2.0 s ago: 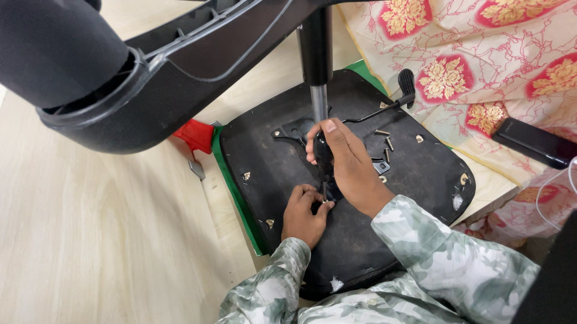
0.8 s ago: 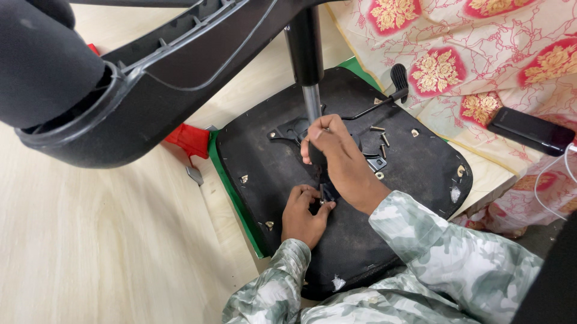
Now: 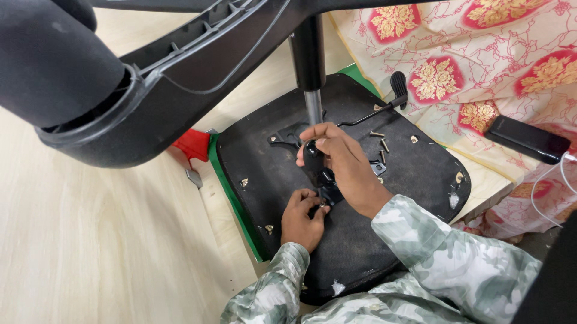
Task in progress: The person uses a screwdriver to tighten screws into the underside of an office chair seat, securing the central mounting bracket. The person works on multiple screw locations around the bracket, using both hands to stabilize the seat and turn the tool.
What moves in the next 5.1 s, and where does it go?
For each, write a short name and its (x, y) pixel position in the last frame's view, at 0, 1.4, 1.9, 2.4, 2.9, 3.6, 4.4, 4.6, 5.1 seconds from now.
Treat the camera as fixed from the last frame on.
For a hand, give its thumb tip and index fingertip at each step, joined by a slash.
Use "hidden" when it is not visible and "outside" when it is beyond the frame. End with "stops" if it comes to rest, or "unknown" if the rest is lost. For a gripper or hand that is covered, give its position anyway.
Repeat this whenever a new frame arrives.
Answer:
black-handled screwdriver: (315, 165) (319, 168) (321, 170) (326, 167) (316, 168) (318, 171) (313, 165) stops
right hand: (325, 141)/(306, 141) (314, 151)/(311, 149) (320, 151)/(313, 153) (331, 127)/(313, 146) (306, 148)/(299, 150) (319, 138)/(304, 158) (308, 150)/(300, 148) (318, 145)/(309, 142) (324, 137)/(302, 147)

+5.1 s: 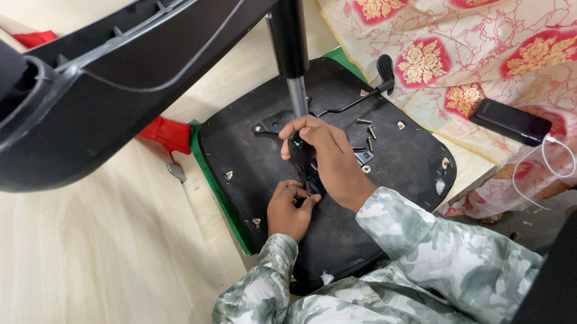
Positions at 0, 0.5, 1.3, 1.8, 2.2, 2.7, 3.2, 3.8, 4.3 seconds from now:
right hand: (308, 129)/(286, 140) (295, 139)/(291, 136) (294, 140)/(287, 141) (302, 131)/(285, 139) (296, 127)/(294, 126) (309, 130)/(296, 130) (299, 134)/(291, 134) (299, 119)/(284, 135) (280, 156)/(278, 149)

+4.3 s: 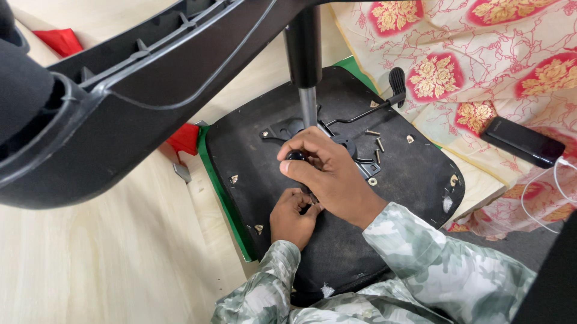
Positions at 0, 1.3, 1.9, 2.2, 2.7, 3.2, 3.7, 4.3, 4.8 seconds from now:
black-handled screwdriver: (301, 173) (312, 166) (308, 166) (303, 169) (309, 170) (311, 168) (309, 172) (312, 175) (303, 176)
right hand: (287, 168)/(285, 160) (302, 150)/(300, 148) (306, 141)/(293, 148) (303, 136)/(286, 153) (299, 146)/(293, 148) (310, 138)/(301, 143) (311, 155)/(292, 156) (322, 156)/(301, 154) (284, 168)/(295, 155)

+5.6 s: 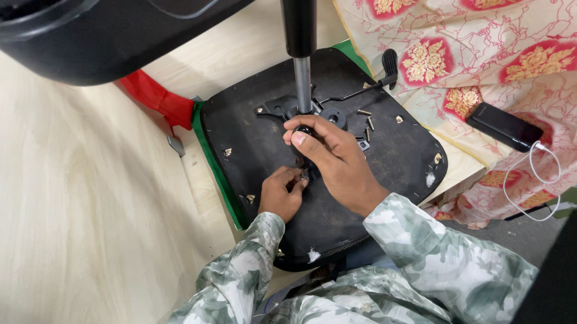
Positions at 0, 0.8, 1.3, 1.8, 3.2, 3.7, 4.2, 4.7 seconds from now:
black-handled screwdriver: (303, 151) (302, 135) (303, 130) (305, 128) (303, 131) (302, 128) stops
right hand: (299, 138)/(287, 129) (302, 118)/(297, 118) (308, 100)/(291, 115) (297, 105)/(288, 105) (309, 105)/(291, 105) (297, 104)/(293, 105) (298, 98)/(284, 106) (303, 92)/(286, 112)

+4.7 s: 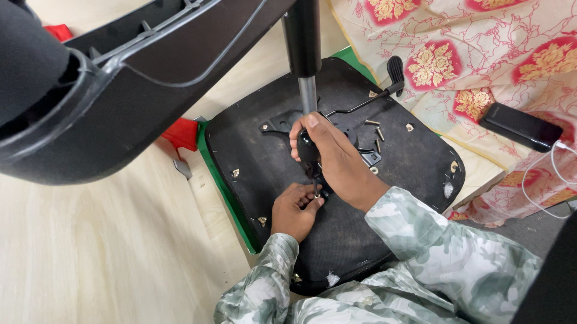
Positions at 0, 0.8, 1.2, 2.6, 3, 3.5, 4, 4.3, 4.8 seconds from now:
right hand: (312, 118)/(296, 139) (313, 121)/(302, 133) (292, 148)/(288, 146) (325, 123)/(306, 128) (306, 134)/(296, 136) (292, 144)/(299, 134) (311, 133)/(297, 131) (308, 131)/(295, 123) (302, 120)/(288, 133)

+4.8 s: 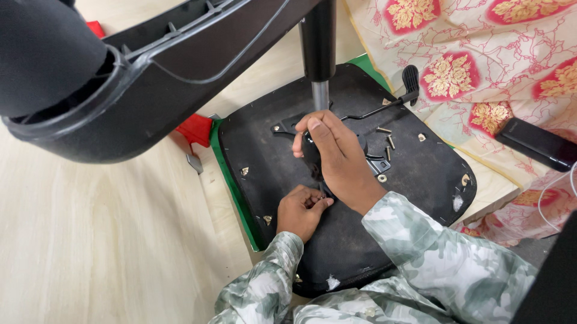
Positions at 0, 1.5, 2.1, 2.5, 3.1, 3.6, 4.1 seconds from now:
right hand: (314, 123)/(299, 134) (315, 135)/(316, 133) (320, 125)/(305, 131) (323, 132)/(315, 132) (322, 131)/(316, 135) (331, 123)/(314, 128) (311, 146)/(302, 143)

